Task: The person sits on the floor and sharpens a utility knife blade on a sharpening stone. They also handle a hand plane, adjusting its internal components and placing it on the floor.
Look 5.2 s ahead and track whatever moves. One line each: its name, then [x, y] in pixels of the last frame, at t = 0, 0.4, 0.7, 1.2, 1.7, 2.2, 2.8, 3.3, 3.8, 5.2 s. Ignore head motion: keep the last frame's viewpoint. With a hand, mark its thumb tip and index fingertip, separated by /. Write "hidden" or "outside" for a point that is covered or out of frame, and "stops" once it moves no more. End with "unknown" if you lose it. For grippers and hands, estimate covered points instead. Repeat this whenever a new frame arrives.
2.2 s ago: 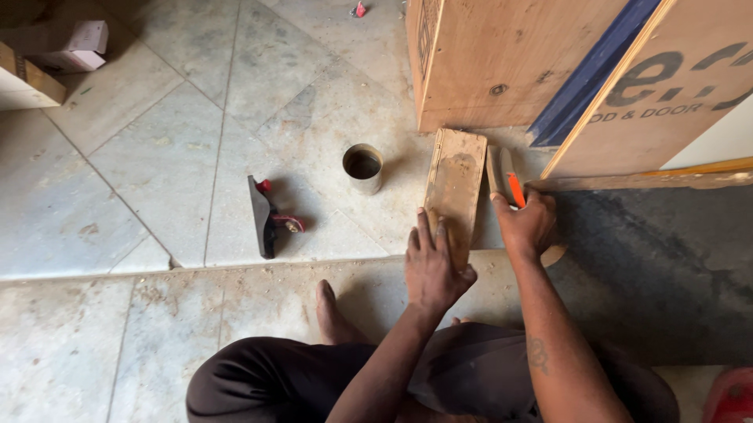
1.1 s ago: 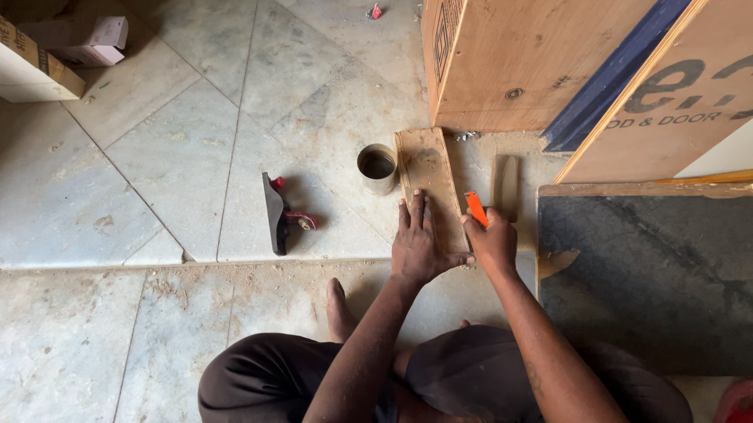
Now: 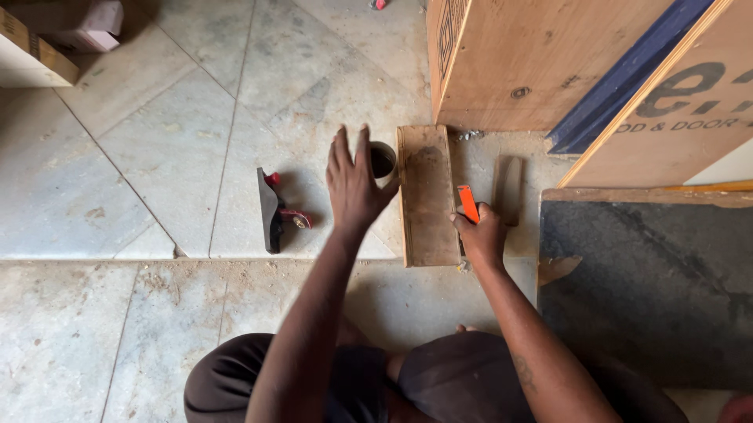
steel cup: [380, 163] [391, 141] [479, 99] [567, 114] [568, 124] [537, 139] stops
orange steel blade: [468, 204] [475, 198] [475, 191] [482, 173] [469, 190] [455, 205] [392, 195] [369, 213] stops
black hand plane body with red knob: [269, 210] [269, 210] [269, 210] [269, 210] [269, 210] [269, 210] [266, 198] [261, 192] [247, 171] [210, 185]
red lever cap with brass wheel: [295, 217] [295, 217] [295, 217] [295, 217] [295, 217] [295, 217] [295, 217] [295, 217] [308, 202] [235, 207]
left hand: [395, 181]/[362, 130] [404, 158]/[389, 115] [481, 125]/[482, 70] [571, 137]/[563, 91] [565, 152]/[561, 99] [314, 221]/[291, 199] [283, 221]/[267, 223] [271, 212]/[264, 216] [261, 199]/[252, 171] [205, 221]/[234, 178]
right hand: [452, 215]/[463, 217] [452, 211]/[466, 211] [449, 210]/[466, 212] [463, 206]/[471, 199] [468, 215]/[471, 209] [447, 216]/[462, 209] [417, 203]/[431, 187] [318, 213]/[325, 191] [299, 203]/[309, 196] [225, 218]/[237, 199]

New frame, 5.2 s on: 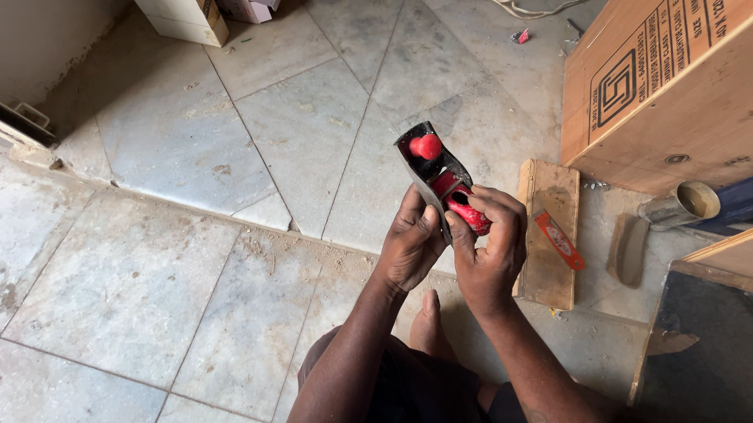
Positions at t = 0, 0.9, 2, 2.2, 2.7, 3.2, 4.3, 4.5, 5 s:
black hand plane body with red knob: [438, 176] [430, 192] [408, 192] [403, 194] [396, 195] [394, 199] [398, 199] stops
red lever cap with brass wheel: [462, 204] [453, 190] [438, 184] [428, 195] [419, 202] [424, 189] [457, 228] [452, 216] [434, 214]
left hand: [429, 210]/[444, 174] [426, 196]/[429, 184] [415, 194]/[422, 182] [410, 200]/[421, 183] [403, 205]/[413, 174] [404, 192]/[411, 186] [365, 197]/[417, 166] [367, 197]/[417, 168] [374, 201]/[426, 171]
right hand: [447, 212]/[472, 197] [458, 198]/[456, 176] [452, 194]/[450, 174] [440, 204]/[441, 184] [426, 219]/[436, 192] [436, 201]/[438, 182] [472, 255]/[494, 224] [467, 243]/[485, 208] [438, 236]/[456, 202]

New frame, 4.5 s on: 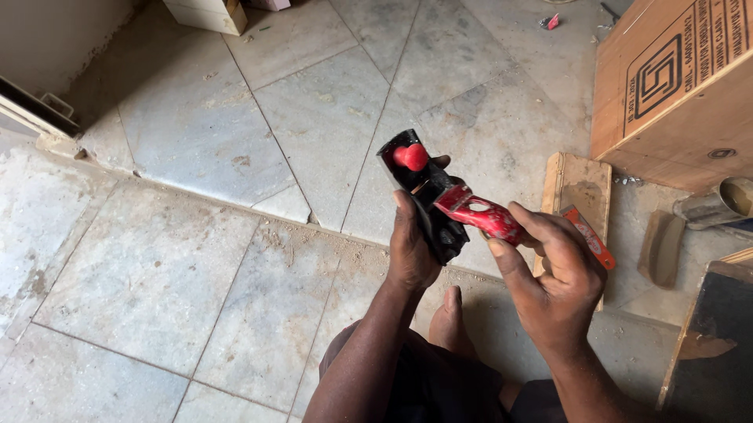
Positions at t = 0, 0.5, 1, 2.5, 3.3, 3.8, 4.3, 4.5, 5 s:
red lever cap with brass wheel: [479, 214] [460, 212] [462, 211] [464, 221] [450, 212] [449, 200] [434, 199] [432, 203] [426, 213]
grey sharpening plate with yellow back: hidden hidden hidden hidden hidden outside outside outside [574, 241]
left hand: [390, 193]/[441, 162] [397, 197]/[451, 166] [405, 203]/[445, 160] [387, 188]/[434, 172] [417, 194]/[449, 185] [434, 188]/[435, 184] [424, 179]/[416, 181] [424, 184]/[416, 185] [424, 192]/[416, 190]
right hand: [495, 243]/[516, 208] [464, 235]/[485, 200] [471, 237]/[485, 201] [478, 243]/[490, 219] [447, 232]/[467, 208] [474, 195]/[482, 168] outside outside [579, 262]/[581, 256]

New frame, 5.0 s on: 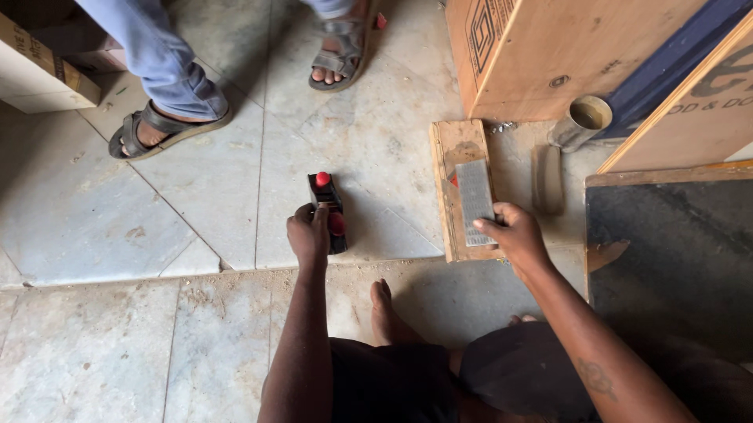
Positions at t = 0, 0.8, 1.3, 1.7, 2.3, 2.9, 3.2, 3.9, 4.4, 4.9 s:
orange steel blade: [454, 181] [454, 181] [501, 203] [503, 208] [557, 164] [525, 197] [521, 191] [515, 175] [497, 180] [508, 181]
grey sharpening plate with yellow back: [475, 202] [473, 189] [477, 183] [472, 189] [448, 195] [474, 192] [477, 184] [478, 179] stops
left hand: [322, 206]/[317, 205] [482, 241]/[472, 200] [463, 221]/[463, 200] [474, 224]/[459, 202] [424, 215]/[435, 214] [487, 235]/[479, 206] [487, 224]/[477, 195] [487, 219]/[474, 193] [492, 222]/[484, 198] [532, 248]/[526, 228]
right hand: [477, 223]/[479, 216] [499, 212]/[497, 197] [490, 220]/[501, 202] [495, 216]/[506, 204] [566, 183]/[563, 181] [533, 205]/[525, 193] [527, 200]/[521, 192] [516, 192]/[519, 181] [508, 199]/[498, 181] [508, 180]/[507, 184]

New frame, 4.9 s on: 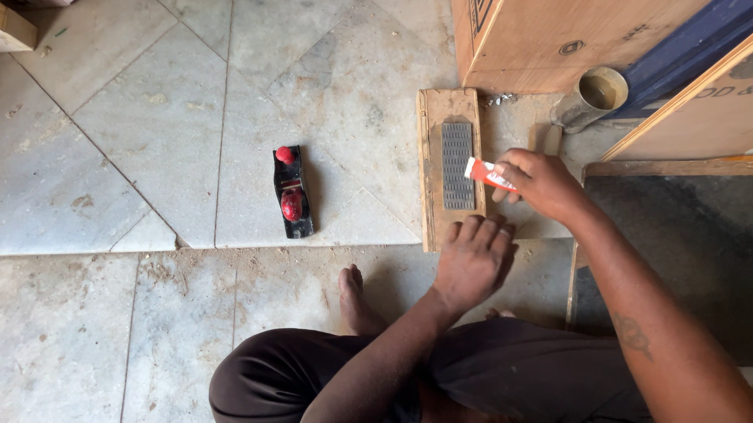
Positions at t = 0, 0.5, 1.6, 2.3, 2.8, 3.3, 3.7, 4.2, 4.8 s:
orange steel blade: [491, 175] [473, 183] [470, 161] [470, 185] [466, 203] [466, 195] [470, 187] [467, 149] [461, 162]
left hand: [511, 250]/[508, 226] [479, 232]/[470, 199] [480, 212]/[470, 161] [468, 249]/[461, 191] [466, 264]/[459, 202] [470, 263]/[460, 195] [468, 253]/[463, 187] [466, 246]/[460, 159] [444, 264]/[446, 194]
right hand: [495, 167]/[494, 170] [478, 191]/[478, 177] [483, 173]/[469, 163] [491, 197]/[472, 184] [483, 207]/[466, 197] [481, 206]/[466, 196] [484, 197]/[467, 183] [474, 161]/[469, 144] [462, 174]/[461, 154]

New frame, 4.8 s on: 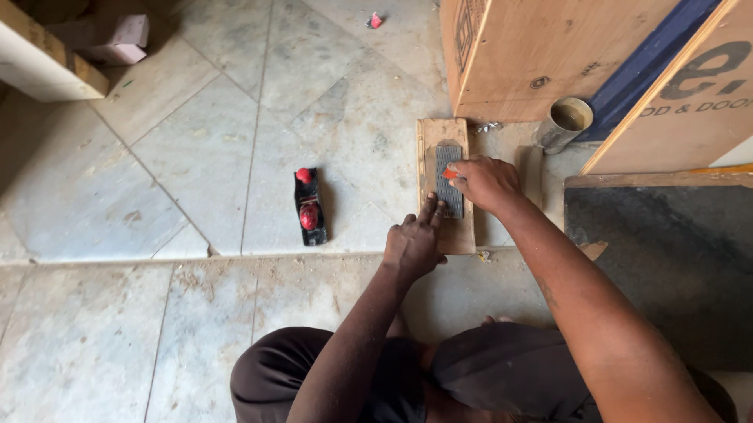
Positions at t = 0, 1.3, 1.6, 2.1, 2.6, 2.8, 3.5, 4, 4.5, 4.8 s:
grey sharpening plate with yellow back: [449, 182] [442, 178] [443, 173] [446, 150] stops
left hand: [440, 264]/[439, 200] [449, 218]/[438, 195] [437, 226]/[437, 193] [459, 216]/[453, 183] [459, 194]/[455, 161] [457, 223]/[457, 192] [459, 204]/[452, 168] [461, 194]/[450, 174] [464, 200]/[453, 182] [458, 239]/[453, 207]
right hand: [453, 184]/[452, 167] [454, 183]/[450, 167] [462, 186]/[455, 171] [464, 185]/[456, 172] [465, 166]/[451, 154] [479, 193]/[450, 185] [473, 180]/[451, 166] [475, 176]/[452, 163] [477, 182]/[452, 170] [479, 213]/[454, 197]

